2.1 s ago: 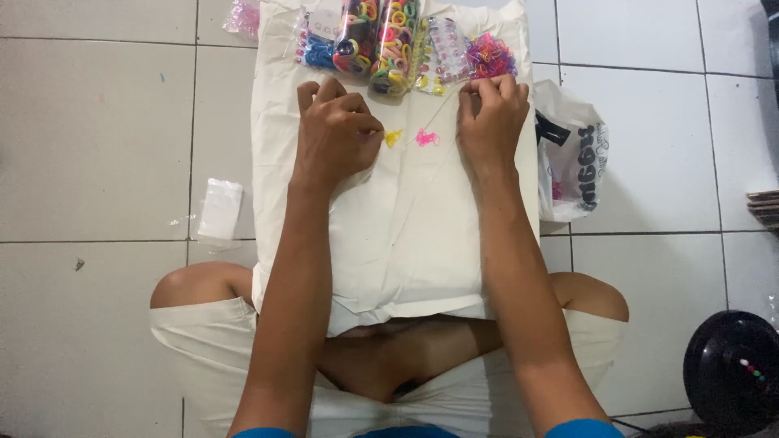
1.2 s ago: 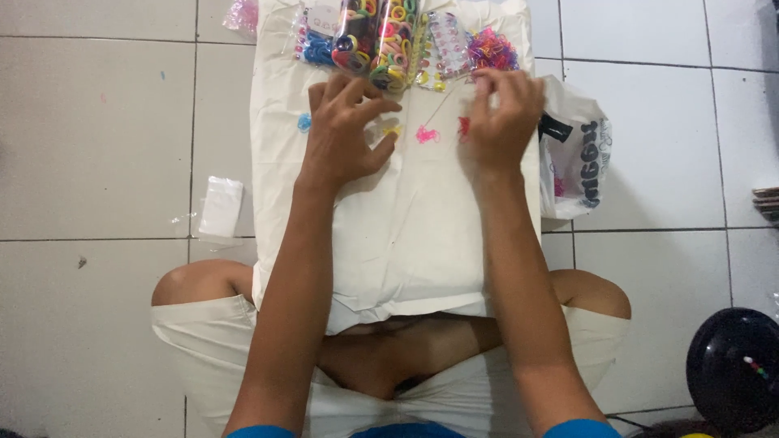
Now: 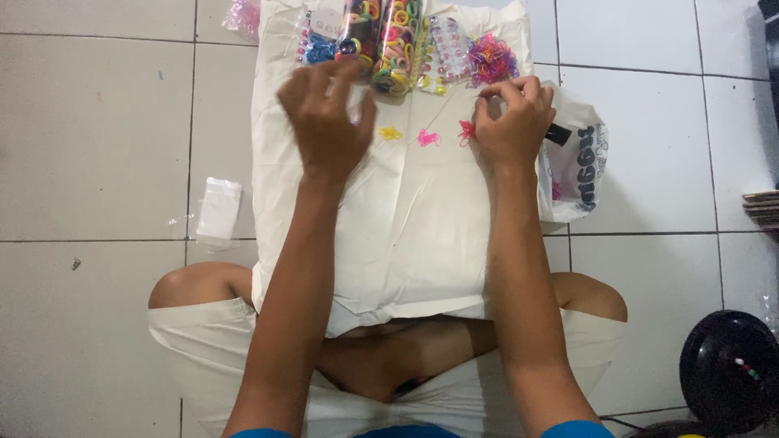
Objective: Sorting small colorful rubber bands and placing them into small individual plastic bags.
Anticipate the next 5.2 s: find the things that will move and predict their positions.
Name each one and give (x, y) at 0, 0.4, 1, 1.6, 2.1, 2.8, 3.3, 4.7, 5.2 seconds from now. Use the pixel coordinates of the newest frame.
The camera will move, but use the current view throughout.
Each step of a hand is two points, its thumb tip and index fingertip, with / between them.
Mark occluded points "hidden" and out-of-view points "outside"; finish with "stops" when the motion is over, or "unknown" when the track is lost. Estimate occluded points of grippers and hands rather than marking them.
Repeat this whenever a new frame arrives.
left hand: (363, 89)/(361, 65) (234, 80)/(195, 53) (429, 126)/(426, 114) (426, 117)/(423, 117) (295, 101)/(297, 112) (286, 79)/(288, 80) (424, 116)/(421, 95) (298, 110)/(308, 109) (406, 125)/(407, 126)
right hand: (484, 98)/(485, 98) (492, 89)/(488, 88) (441, 114)/(439, 112) (432, 119)/(431, 111) (505, 96)/(502, 83) (490, 96)/(490, 91) (452, 104)/(453, 100) (419, 151)/(419, 150) (412, 132)/(415, 132)

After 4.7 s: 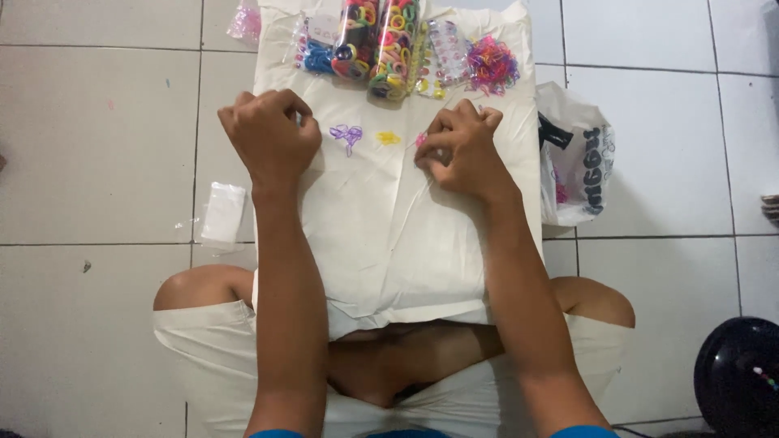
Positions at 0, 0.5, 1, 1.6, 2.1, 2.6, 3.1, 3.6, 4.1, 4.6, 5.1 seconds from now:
left hand: (297, 119)/(307, 118) (402, 131)/(403, 133) (327, 103)/(335, 109) (316, 111)/(322, 99) (339, 96)/(347, 90) (407, 129)/(407, 121) (415, 130)/(414, 125) (339, 103)/(342, 111) (342, 118)/(347, 121) (143, 116)/(121, 92) (202, 248)/(168, 232)
right hand: (418, 157)/(417, 156) (409, 139)/(413, 138) (465, 92)/(456, 81) (499, 112)/(492, 96) (483, 104)/(479, 103) (481, 102)/(482, 104) (420, 120)/(419, 118) (473, 90)/(467, 88) (477, 97)/(473, 94) (478, 101)/(472, 96) (471, 103)/(468, 98)

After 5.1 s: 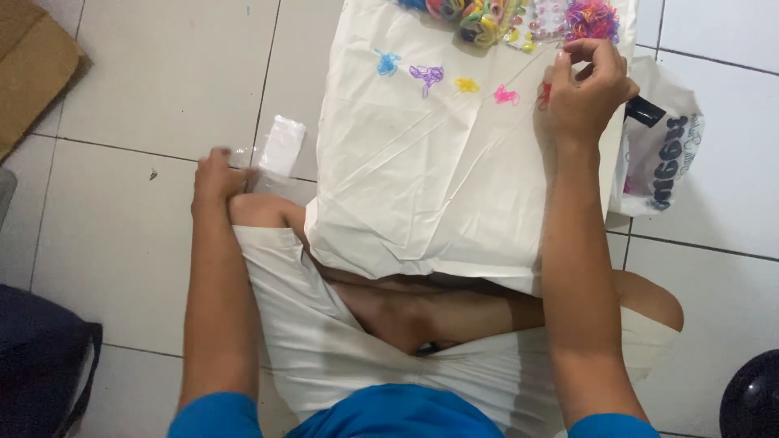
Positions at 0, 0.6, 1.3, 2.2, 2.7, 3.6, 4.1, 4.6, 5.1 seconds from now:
small clear plastic bag: (241, 163) (202, 120) (492, 76) (474, 130) (476, 138) (505, 157) (484, 161) (497, 164) (480, 153)
left hand: (254, 173)/(225, 153) (189, 106)/(164, 92) (492, 59)/(479, 31) (475, 128)/(468, 112) (478, 136)/(478, 114) (480, 150)/(478, 124) (478, 133)/(482, 129) (487, 167)/(481, 146) (484, 148)/(484, 115)
right hand: (565, 56)/(564, 50) (568, 53)/(568, 46) (567, 42)/(574, 40) (566, 54)/(573, 39) (554, 96)/(559, 80) (567, 87)/(571, 74) (571, 86)/(570, 76) (579, 84)/(572, 76) (495, 132)/(506, 109)

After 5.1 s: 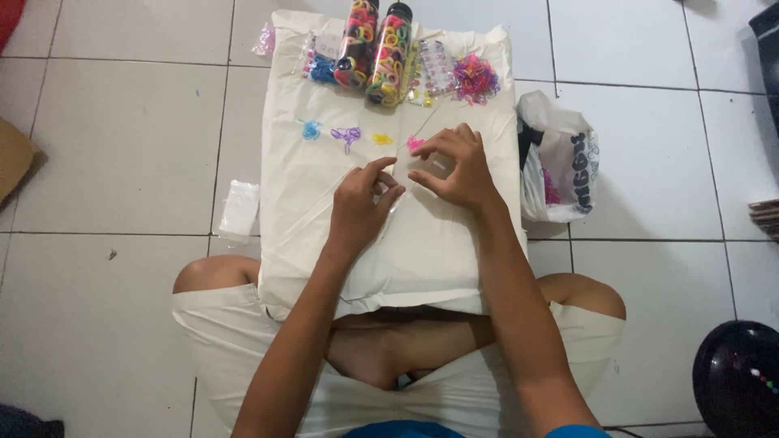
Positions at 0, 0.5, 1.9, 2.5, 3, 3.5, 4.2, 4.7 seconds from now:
bunch of red rubber bands: (451, 136) (451, 136) (449, 146) (424, 170) (418, 174) (413, 185) (407, 193) (408, 194)
left hand: (400, 188)/(393, 161) (405, 188)/(397, 166) (404, 187)/(397, 169) (406, 184)/(398, 168) (405, 188)/(401, 172) (407, 192)/(403, 176) (415, 202)/(410, 170) (408, 203)/(408, 168)
right hand: (406, 173)/(412, 153) (407, 180)/(410, 166) (444, 149)/(445, 143) (425, 175)/(419, 176) (420, 177)/(416, 171) (415, 191)/(420, 184) (436, 167)/(412, 167) (466, 154)/(463, 126)

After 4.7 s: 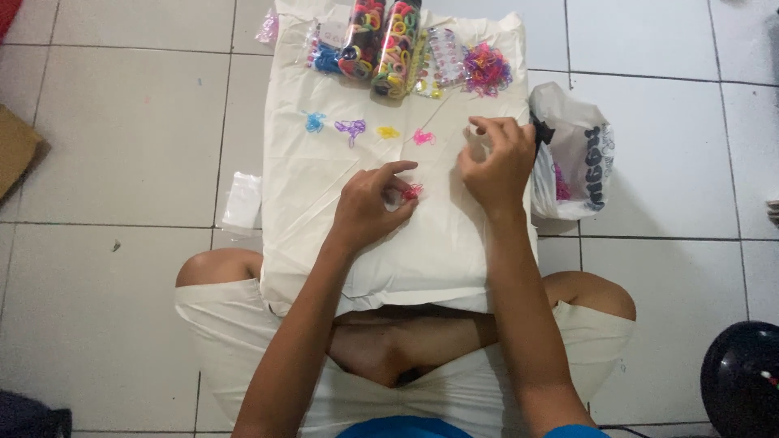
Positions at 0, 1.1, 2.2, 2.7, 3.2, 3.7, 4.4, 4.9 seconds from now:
small clear plastic bag: (413, 191) (412, 190) (415, 181) (430, 203) (423, 171) (463, 180) (434, 181) (450, 202)
bunch of red rubber bands: (411, 192) (411, 195) (415, 179) (427, 201) (422, 173) (466, 178) (437, 178) (452, 203)
left hand: (412, 201)/(412, 166) (413, 203)/(415, 168) (414, 198)/(414, 165) (418, 216)/(421, 188) (401, 191)/(380, 134) (409, 179)/(388, 140) (421, 195)/(412, 162) (418, 198)/(421, 174)
right hand: (473, 151)/(470, 122) (428, 167)/(429, 164) (415, 178)/(422, 173) (439, 184)/(447, 197) (431, 139)/(445, 153) (467, 151)/(467, 127) (470, 93)/(464, 104) (523, 92)/(489, 90)

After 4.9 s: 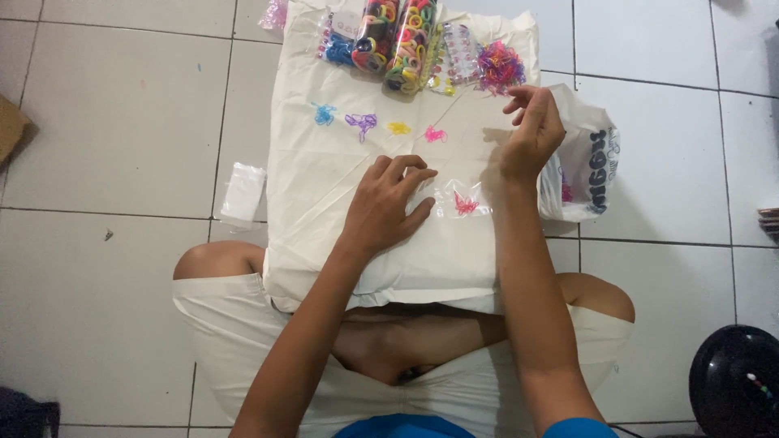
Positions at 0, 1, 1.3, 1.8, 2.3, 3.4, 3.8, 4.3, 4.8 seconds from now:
bunch of red rubber bands: (465, 204) (464, 184) (459, 190) (449, 195) (460, 196) (468, 193) (469, 193) (469, 200) (463, 203)
left hand: (430, 199)/(434, 173) (440, 216)/(447, 198) (438, 215)/(453, 204) (441, 219)/(437, 210) (444, 225)/(451, 195) (447, 222)/(456, 191) (446, 224)/(454, 193) (446, 228)/(456, 196) (440, 230)/(452, 196)
right hand: (546, 94)/(508, 91) (489, 201)/(497, 201) (471, 119)/(473, 84) (452, 189)/(465, 159) (580, 192)/(591, 185) (712, 351)/(760, 360) (734, 340)/outside (674, 301)/(711, 305) (728, 354)/(748, 355)

